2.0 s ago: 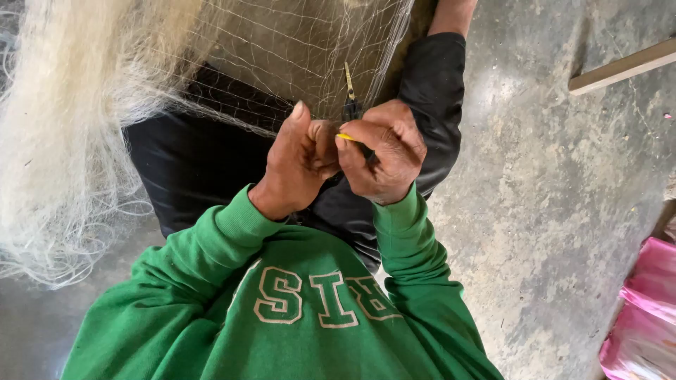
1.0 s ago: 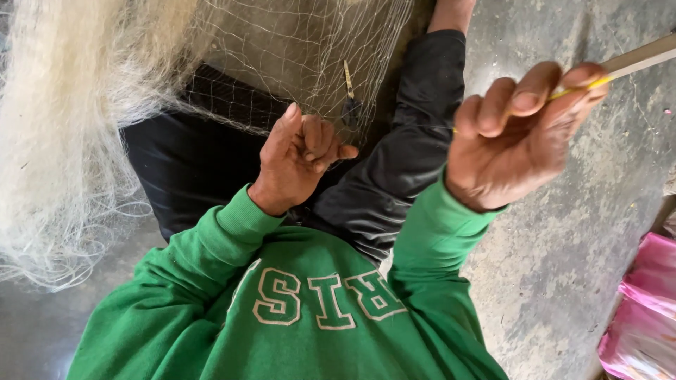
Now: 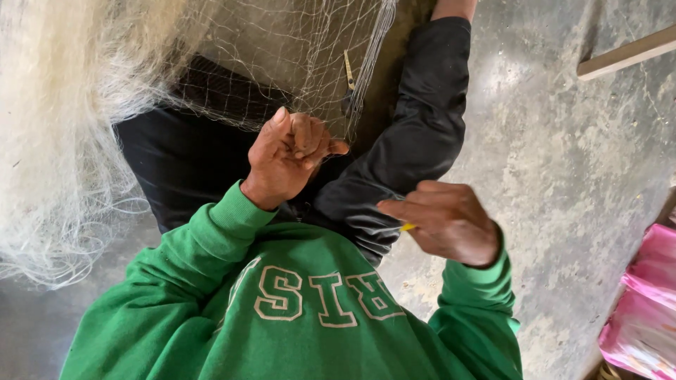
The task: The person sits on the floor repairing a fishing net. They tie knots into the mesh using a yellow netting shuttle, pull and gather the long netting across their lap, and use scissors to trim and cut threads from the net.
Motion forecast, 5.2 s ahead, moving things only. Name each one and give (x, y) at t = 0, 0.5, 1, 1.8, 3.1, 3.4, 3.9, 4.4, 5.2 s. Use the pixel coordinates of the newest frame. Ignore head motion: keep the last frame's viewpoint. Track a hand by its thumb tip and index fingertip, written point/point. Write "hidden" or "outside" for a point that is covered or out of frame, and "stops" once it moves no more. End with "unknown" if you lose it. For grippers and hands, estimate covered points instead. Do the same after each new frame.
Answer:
yellow netting shuttle: (410, 227) (412, 176) (348, 160) (450, 264) (338, 162) (335, 161) (331, 164) (330, 180) (418, 156)
white fishing net: (150, 63) (152, 65) (154, 68) (154, 67) (141, 74) stops
left hand: (281, 111)/(299, 149) (275, 133)/(305, 153) (280, 144)/(313, 158) (303, 147)/(306, 154) (342, 196)/(306, 173) (342, 196)/(307, 173) (332, 185)/(309, 168) (306, 138)/(319, 163) (323, 149)/(299, 155)
right hand: (406, 211)/(380, 212) (392, 184)/(397, 145) (354, 155)/(355, 162) (467, 286)/(467, 279) (343, 164)/(343, 154) (335, 163)/(339, 152) (330, 165)/(331, 155) (325, 183)/(325, 169) (401, 153)/(411, 158)

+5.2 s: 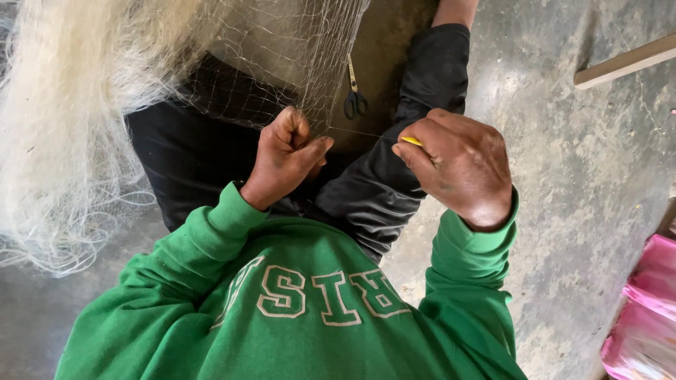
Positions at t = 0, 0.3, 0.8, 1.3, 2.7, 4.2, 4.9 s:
yellow netting shuttle: (415, 141) (438, 157) (333, 229) (345, 144) (366, 321) (464, 203) (344, 201)
left hand: (325, 139)/(301, 143) (331, 136)/(305, 139) (339, 159)/(307, 143) (335, 174)/(309, 149) (325, 139)/(298, 137) (316, 135)/(304, 134) (329, 148)/(303, 145)
right hand: (399, 139)/(409, 144) (403, 137)/(404, 150) (308, 251)/(303, 216) (349, 140)/(351, 149) (428, 259)/(449, 262) (461, 205)/(455, 196) (337, 191)/(328, 189)

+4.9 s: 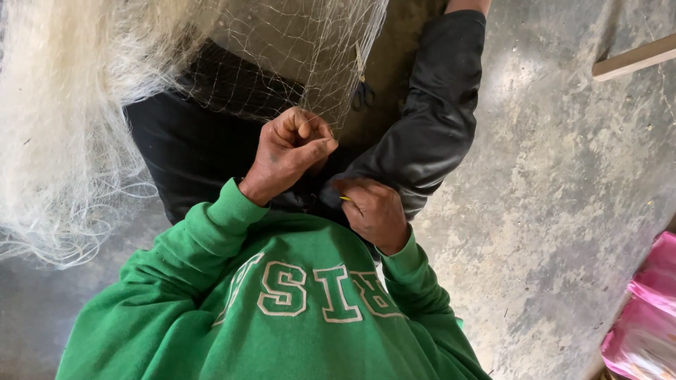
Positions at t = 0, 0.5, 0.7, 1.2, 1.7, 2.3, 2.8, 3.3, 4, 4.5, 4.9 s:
yellow netting shuttle: (349, 201) (356, 217) (358, 219) (339, 169) (304, 146) (302, 161) (288, 162) (294, 164) stops
blue-handled scissors: (361, 79) (361, 79) (361, 79) (361, 79) (361, 79) (363, 75) (360, 83) (356, 183) (325, 172) stops
white fishing net: (150, 58) (151, 58) (155, 58) (154, 56) (156, 56) (157, 49) (130, 45) (141, 55) (129, 60) stops
left hand: (335, 145)/(307, 142) (331, 134)/(304, 139) (331, 133)/(304, 136) (331, 163)/(306, 129) (295, 117)/(301, 124) (309, 146)/(286, 116) (286, 172)/(283, 120) (242, 143)/(288, 119) (241, 153)/(290, 124) (240, 153)/(290, 125) (235, 149)/(290, 124)
right hand: (342, 190)/(332, 188) (333, 210)/(321, 203) (330, 214)/(319, 204) (344, 170)/(326, 156) (310, 158)/(317, 168) (364, 94)/(365, 83) (363, 98)/(365, 85) (368, 219)/(339, 193) (335, 202)/(319, 180) stops

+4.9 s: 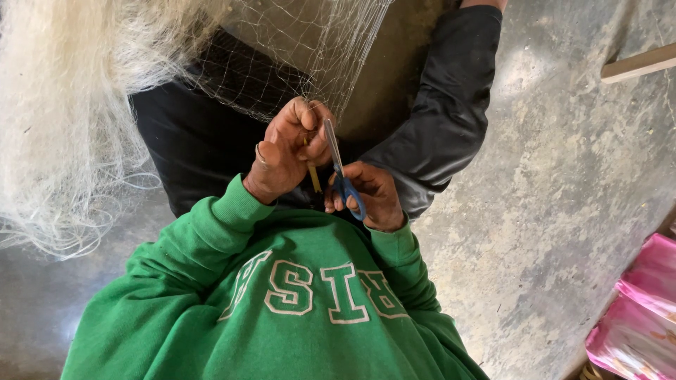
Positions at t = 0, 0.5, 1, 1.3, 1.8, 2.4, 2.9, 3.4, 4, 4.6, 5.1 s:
yellow netting shuttle: (313, 169) (314, 166) (313, 165) (312, 164) (313, 166) (312, 165) (307, 177) hidden hidden (327, 174) (368, 155)
blue-handled scissors: (340, 173) (359, 181) (338, 172) (339, 169) (341, 163) (355, 177) (399, 204) (426, 115) (407, 90) (399, 81) (399, 81)
white fishing net: (152, 55) (153, 55) (152, 57) (153, 58) (156, 56) (153, 53) (86, 21) outside outside outside outside
left hand: (255, 150)/(309, 124) (282, 149)/(315, 129) (293, 155)/(315, 136) (298, 154)/(318, 136) (302, 152)/(323, 137) (289, 139)/(318, 133) (278, 131)/(305, 137) (359, 159)/(350, 164) (446, 188)/(433, 187) (364, 113)/(365, 139) (389, 90)/(390, 112)
right hand: (345, 203)/(334, 180) (371, 217)/(345, 190) (353, 206)/(327, 188) (352, 202)/(328, 184) (351, 192)/(331, 176) (361, 211)/(345, 189) (388, 241)/(388, 207) (425, 114)/(451, 87) (392, 103)/(404, 97) (389, 124)/(387, 117) (394, 174)/(406, 133)

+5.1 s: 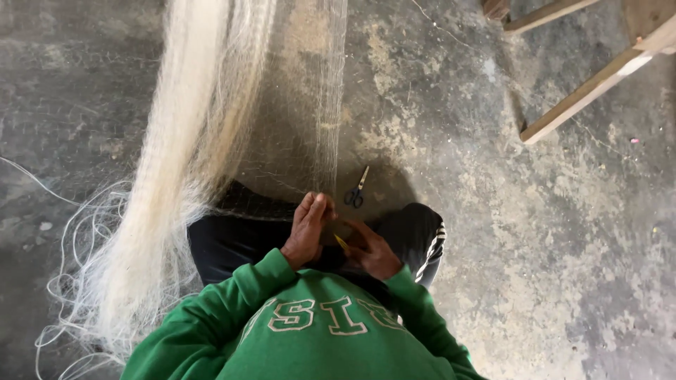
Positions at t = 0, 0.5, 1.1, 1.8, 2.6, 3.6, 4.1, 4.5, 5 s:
yellow netting shuttle: (340, 242) (337, 211) stops
white fishing net: (190, 142) (194, 140) (183, 145) (176, 172) (190, 182) (180, 197) (177, 198) (177, 197) (182, 197)
left hand: (322, 196)/(328, 207) (363, 221)/(364, 225) (374, 278)/(385, 236) (290, 149)/(271, 134) (326, 216)/(318, 198) (369, 265)/(375, 238) (370, 231)/(366, 233) (369, 213)/(361, 209) (358, 253)/(351, 232)
right hand: (347, 245)/(346, 218) (383, 177)/(360, 169) (423, 174)/(415, 178) (439, 193)/(429, 196) (431, 189)/(423, 191) (384, 190)/(375, 197) (371, 197)/(364, 200) (402, 203)/(404, 205) (403, 203)/(388, 202)

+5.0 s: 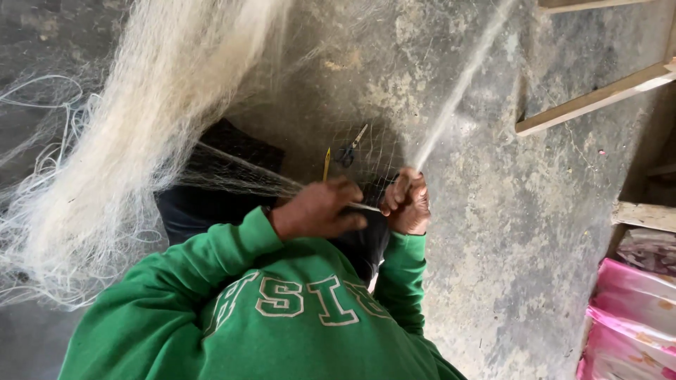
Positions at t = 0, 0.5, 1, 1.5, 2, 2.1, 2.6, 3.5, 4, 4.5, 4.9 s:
white fishing net: (156, 116) (149, 119) (138, 146) (119, 134) (84, 144) (106, 139) (114, 150) (110, 155) (109, 139) (134, 120) (133, 118)
left hand: (365, 225)/(359, 201) (365, 249)/(379, 222) (364, 216)/(366, 214) (84, 140)/(69, 152) (45, 125)/outside (72, 138)/(52, 107) (307, 144)/(288, 117) (383, 277)/(400, 233) (389, 238)/(399, 234) (379, 195)/(376, 173) (356, 177)/(337, 134)
right hand: (420, 180)/(404, 175) (413, 180)/(401, 193) (420, 177)/(408, 188) (393, 225)/(385, 228) (427, 255)/(424, 248) (434, 250)/(431, 241) (437, 242)/(431, 241) (402, 216)/(401, 186) (398, 200)/(388, 201) (421, 202)/(410, 207) (427, 211)/(412, 201)

